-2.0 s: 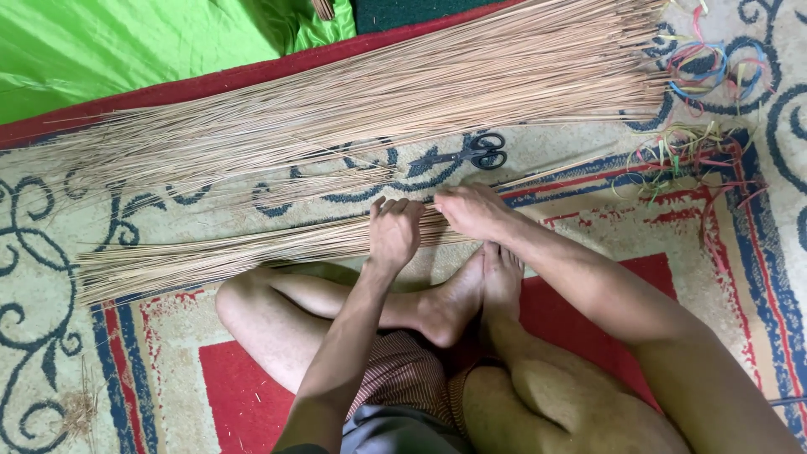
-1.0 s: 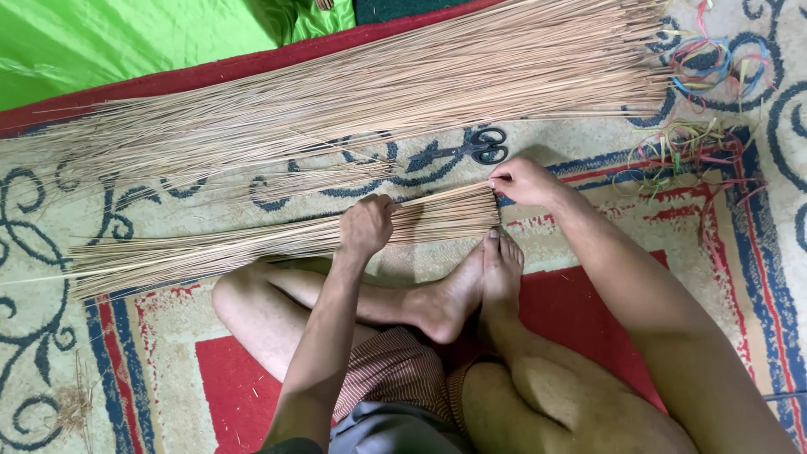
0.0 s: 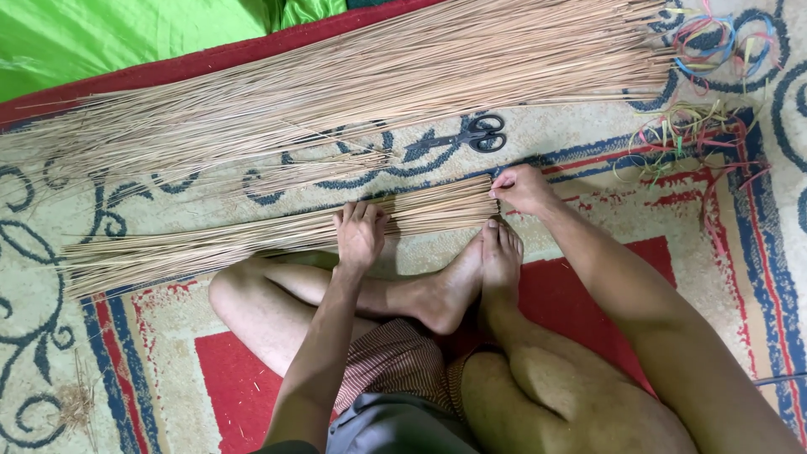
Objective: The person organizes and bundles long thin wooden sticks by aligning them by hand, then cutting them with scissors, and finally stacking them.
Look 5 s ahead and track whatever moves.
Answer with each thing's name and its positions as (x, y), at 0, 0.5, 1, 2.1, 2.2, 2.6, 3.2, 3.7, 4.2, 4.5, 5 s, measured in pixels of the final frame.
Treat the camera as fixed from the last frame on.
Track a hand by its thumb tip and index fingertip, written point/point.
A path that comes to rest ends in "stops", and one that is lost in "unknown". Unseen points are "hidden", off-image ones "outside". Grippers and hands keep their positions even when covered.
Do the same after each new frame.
long thin pale wooden stick: hidden hidden hidden hidden hidden hidden hidden hidden (304, 142) (323, 183) (337, 212)
left hand: (388, 220)/(382, 216) (388, 219)/(383, 213) (396, 220)/(393, 216) (361, 218)/(347, 200) (359, 212)/(348, 196) (333, 169)/(341, 158) (335, 181)/(342, 167) (335, 125)/(336, 121) (351, 138)/(347, 137) (363, 172)/(361, 171) (387, 208)/(383, 197)
right hand: (489, 196)/(489, 188) (488, 199)/(489, 189) (498, 216)/(496, 206) (474, 191)/(470, 172) (466, 191)/(461, 171) (413, 172)/(412, 158) (419, 149)/(418, 136) (416, 149)/(414, 134) (414, 143)/(406, 122) (412, 162)/(406, 159) (437, 187)/(436, 184)

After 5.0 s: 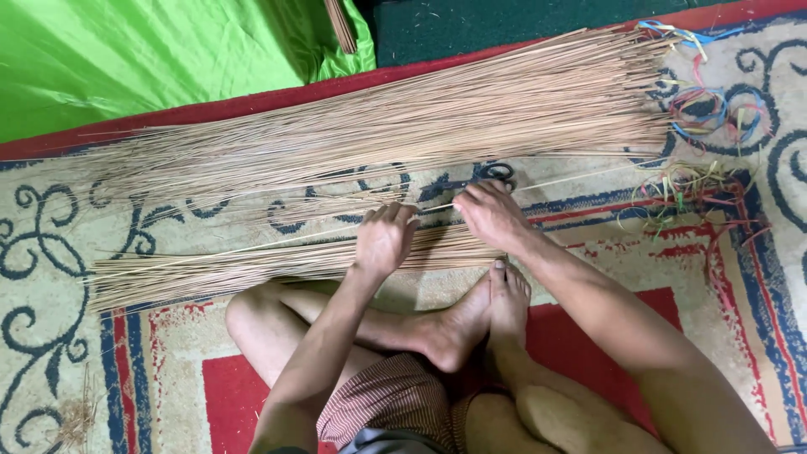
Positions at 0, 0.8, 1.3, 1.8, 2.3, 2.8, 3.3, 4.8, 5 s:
long thin pale wooden stick: (368, 223) (297, 247) (264, 249) (268, 249) (270, 252) hidden hidden hidden hidden
left hand: (415, 222)/(412, 212) (419, 227)/(416, 221) (406, 227)/(402, 229) (399, 229)/(398, 230) (400, 239)/(398, 238) (400, 251)/(398, 250) (400, 252)/(398, 251) (405, 217)/(407, 225) (403, 218)/(409, 226)
right hand: (462, 207)/(461, 205) (473, 216)/(475, 213) (489, 215)/(491, 213) (508, 216)/(509, 215) (505, 224)/(508, 223) (506, 235)/(510, 234) (504, 235)/(506, 231) (527, 153)/(538, 139) (530, 154)/(540, 138)

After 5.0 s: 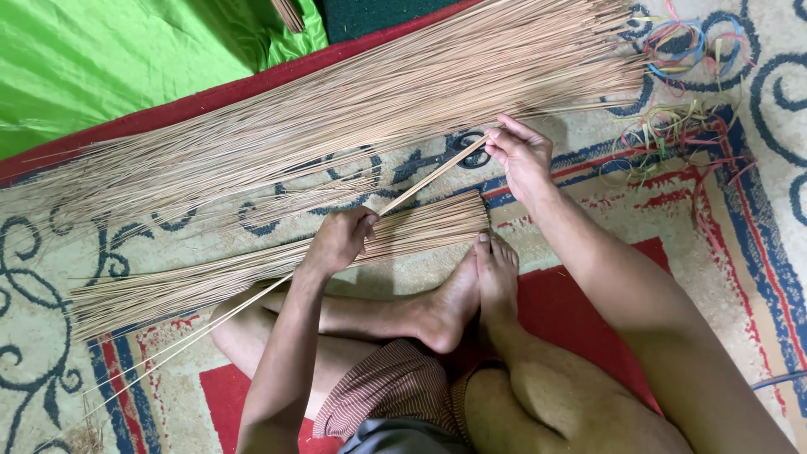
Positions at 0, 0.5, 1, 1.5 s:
pair of long thin wooden sticks: (280, 281) (280, 291) (282, 283) (276, 260)
left hand: (369, 220)/(377, 226) (372, 226)/(379, 235) (371, 223)/(377, 233) (402, 224)/(403, 231)
right hand: (494, 132)/(502, 114) (495, 132)/(503, 112) (496, 135)/(503, 118) (429, 219)/(429, 220)

